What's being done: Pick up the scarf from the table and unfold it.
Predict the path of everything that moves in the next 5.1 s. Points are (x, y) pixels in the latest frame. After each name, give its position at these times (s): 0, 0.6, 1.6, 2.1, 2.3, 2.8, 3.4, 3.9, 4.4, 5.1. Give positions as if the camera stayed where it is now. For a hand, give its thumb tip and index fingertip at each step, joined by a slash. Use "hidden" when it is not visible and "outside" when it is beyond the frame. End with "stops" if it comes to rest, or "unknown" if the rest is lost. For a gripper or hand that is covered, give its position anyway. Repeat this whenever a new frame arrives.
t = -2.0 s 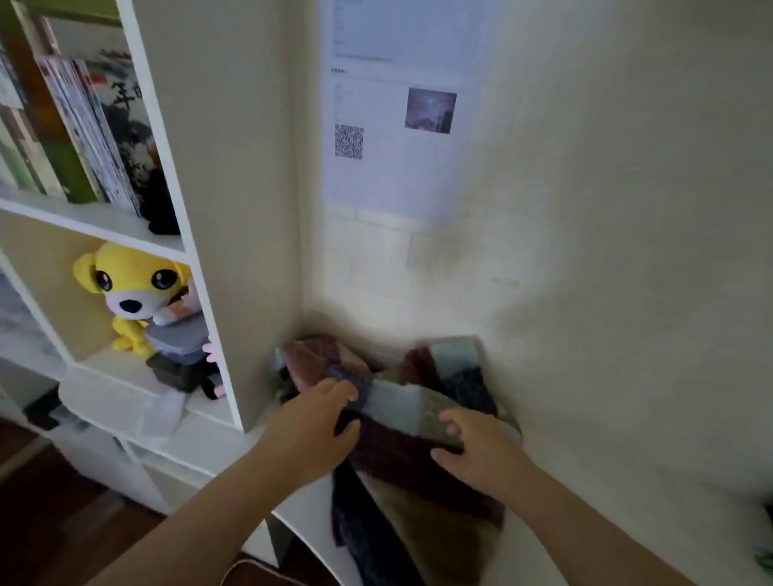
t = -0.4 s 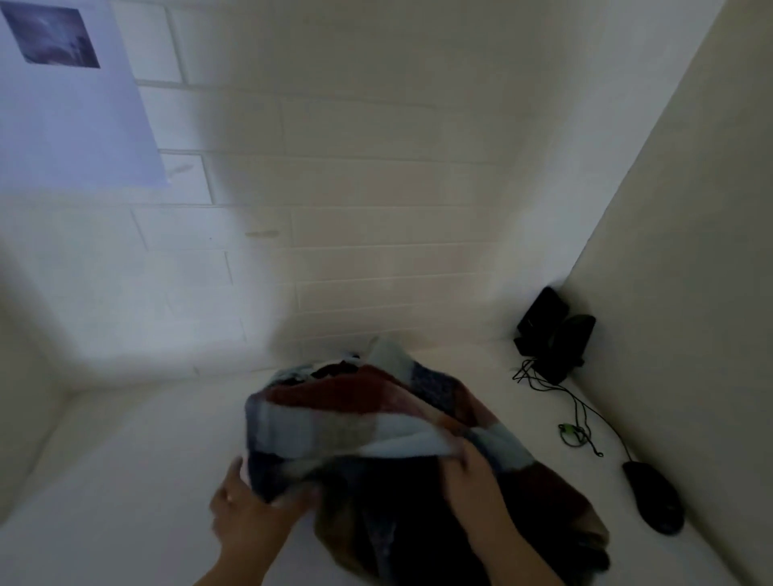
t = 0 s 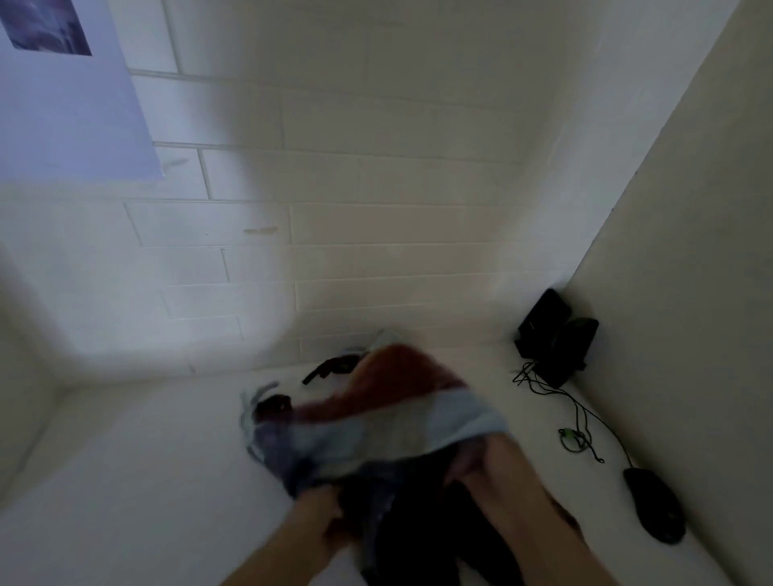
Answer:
multicolored plaid scarf: (399, 447) (366, 430) (368, 437) (372, 434) (366, 428) (348, 426) (317, 455) (344, 445) (386, 476) (396, 482)
right hand: (455, 444)/(431, 439) (524, 428)/(525, 435) (470, 517)/(468, 537) (451, 474)/(448, 443) (442, 430)/(438, 405) (503, 394)/(505, 389) (386, 427)/(408, 403) (539, 375)/(533, 358) (565, 532)/(610, 467) (555, 482)/(561, 482)

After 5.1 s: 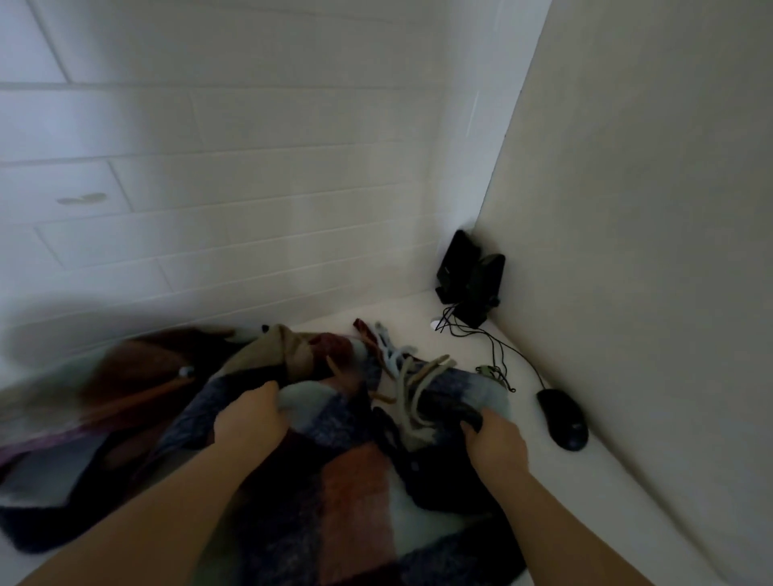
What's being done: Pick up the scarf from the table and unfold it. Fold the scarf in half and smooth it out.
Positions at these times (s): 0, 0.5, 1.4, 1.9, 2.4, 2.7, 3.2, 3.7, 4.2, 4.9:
multicolored plaid scarf: (302, 453) (352, 428) (335, 430) (304, 420) (310, 413) (235, 423) (235, 425) (97, 499) (128, 526) (249, 476)
left hand: (279, 404)/(276, 402) (286, 338)/(291, 313) (331, 431)/(313, 380) (266, 495)/(270, 422) (150, 497)/(155, 435) (75, 539)/(82, 475) (13, 507)/(26, 489) outside outside (43, 549)/(39, 523)
right hand: (465, 418)/(473, 417) (660, 394)/(697, 400) (401, 430)/(406, 421) (365, 412)/(375, 381) (358, 464)/(361, 423) (259, 457)/(239, 399) (259, 427)/(266, 391) (166, 516)/(178, 489) (169, 530)/(171, 470) (372, 432)/(422, 415)

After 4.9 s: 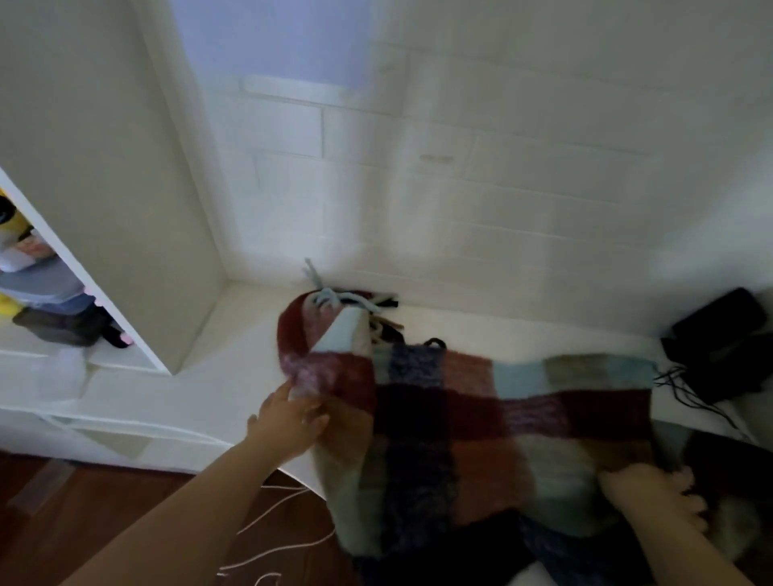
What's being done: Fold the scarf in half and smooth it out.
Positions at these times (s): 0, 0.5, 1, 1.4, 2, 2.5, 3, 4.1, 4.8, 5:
multicolored plaid scarf: (471, 441) (476, 420) (493, 411) (581, 441) (614, 495) (641, 498) (523, 418) (595, 453) (637, 485) (607, 480)
left hand: (328, 415)/(317, 393) (308, 382)/(309, 381) (380, 377)/(377, 408) (566, 386)/(566, 378) (582, 473)/(529, 430) (601, 409)/(608, 418) (561, 464)/(553, 459) outside outside (766, 504)/(751, 502)
right hand: (594, 463)/(652, 474) (474, 449)/(475, 443) (505, 443)/(525, 439) (636, 397)/(638, 386) (646, 479)/(663, 490) (744, 549)/(719, 529) (628, 510)/(634, 506) (768, 585)/(763, 572) outside outside

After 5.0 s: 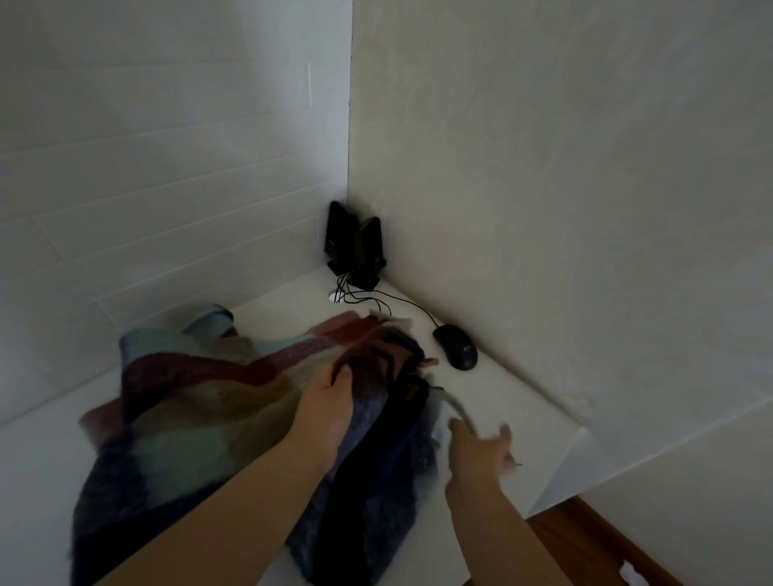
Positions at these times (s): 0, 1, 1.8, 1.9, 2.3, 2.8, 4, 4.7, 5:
multicolored plaid scarf: (254, 435) (249, 427) (255, 431) (248, 432) (242, 412) (217, 406) (20, 484) outside outside
left hand: (349, 360)/(356, 360) (391, 375)/(392, 384) (425, 372)/(420, 342) (427, 392)/(427, 358) (339, 393)/(327, 379) (93, 411)/(104, 389) (129, 367)/(125, 348) outside outside
right hand: (455, 418)/(502, 421) (405, 403)/(417, 360) (430, 385)/(408, 382) (430, 375)/(408, 374) (406, 314)/(396, 310) (327, 233)/(297, 226) (143, 430)/(160, 365) (117, 477)/(161, 442) (125, 330)/(109, 303)

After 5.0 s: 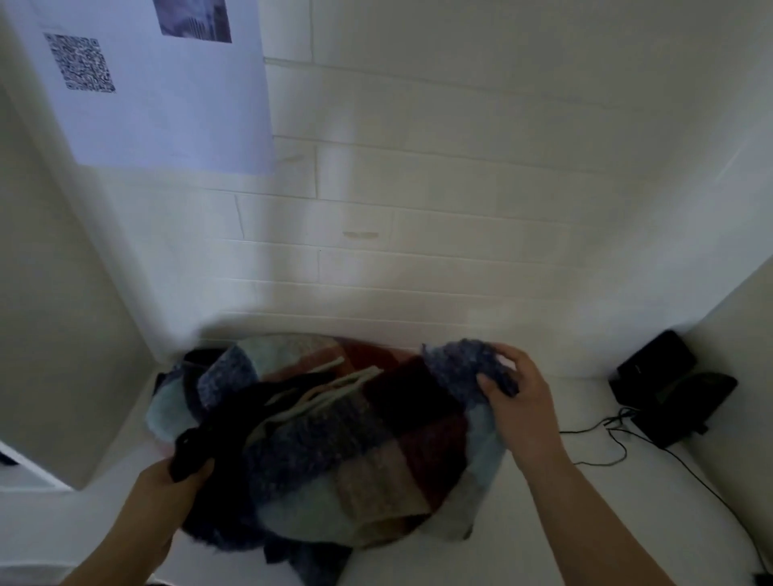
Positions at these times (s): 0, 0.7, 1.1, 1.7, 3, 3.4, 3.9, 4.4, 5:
multicolored plaid scarf: (326, 447) (321, 460) (319, 464) (348, 456) (319, 483) (329, 475) (318, 498) (309, 478) (309, 487)
left hand: (212, 469)/(205, 468) (206, 476)/(210, 465) (212, 464)/(217, 447) (213, 372)/(223, 348) (199, 461)/(190, 462) (178, 446)/(190, 427) (191, 498)/(197, 473) (170, 495)/(175, 490) (169, 518)/(176, 493)
right hand: (480, 383)/(483, 356) (429, 437)/(434, 427) (406, 443)/(383, 373) (472, 404)/(462, 396) (425, 480)/(430, 491) (473, 437)/(455, 411) (449, 462)/(464, 468) (416, 468)/(441, 491) (422, 431)/(408, 454)

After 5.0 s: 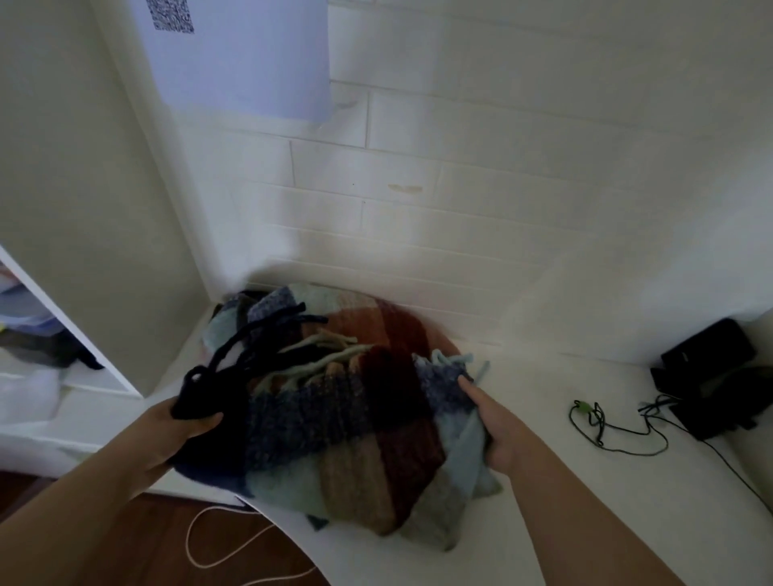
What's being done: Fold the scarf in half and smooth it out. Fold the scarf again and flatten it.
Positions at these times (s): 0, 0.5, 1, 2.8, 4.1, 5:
multicolored plaid scarf: (338, 417) (367, 404) (428, 349) (536, 430) (496, 456) hidden
left hand: (220, 422)/(226, 403) (281, 267)/(289, 249) (327, 158)/(341, 151) (413, 354)/(424, 345) (371, 457)/(384, 440) unknown
right hand: (447, 383)/(432, 404) (496, 346)/(483, 338) (694, 321)/(681, 305) unknown

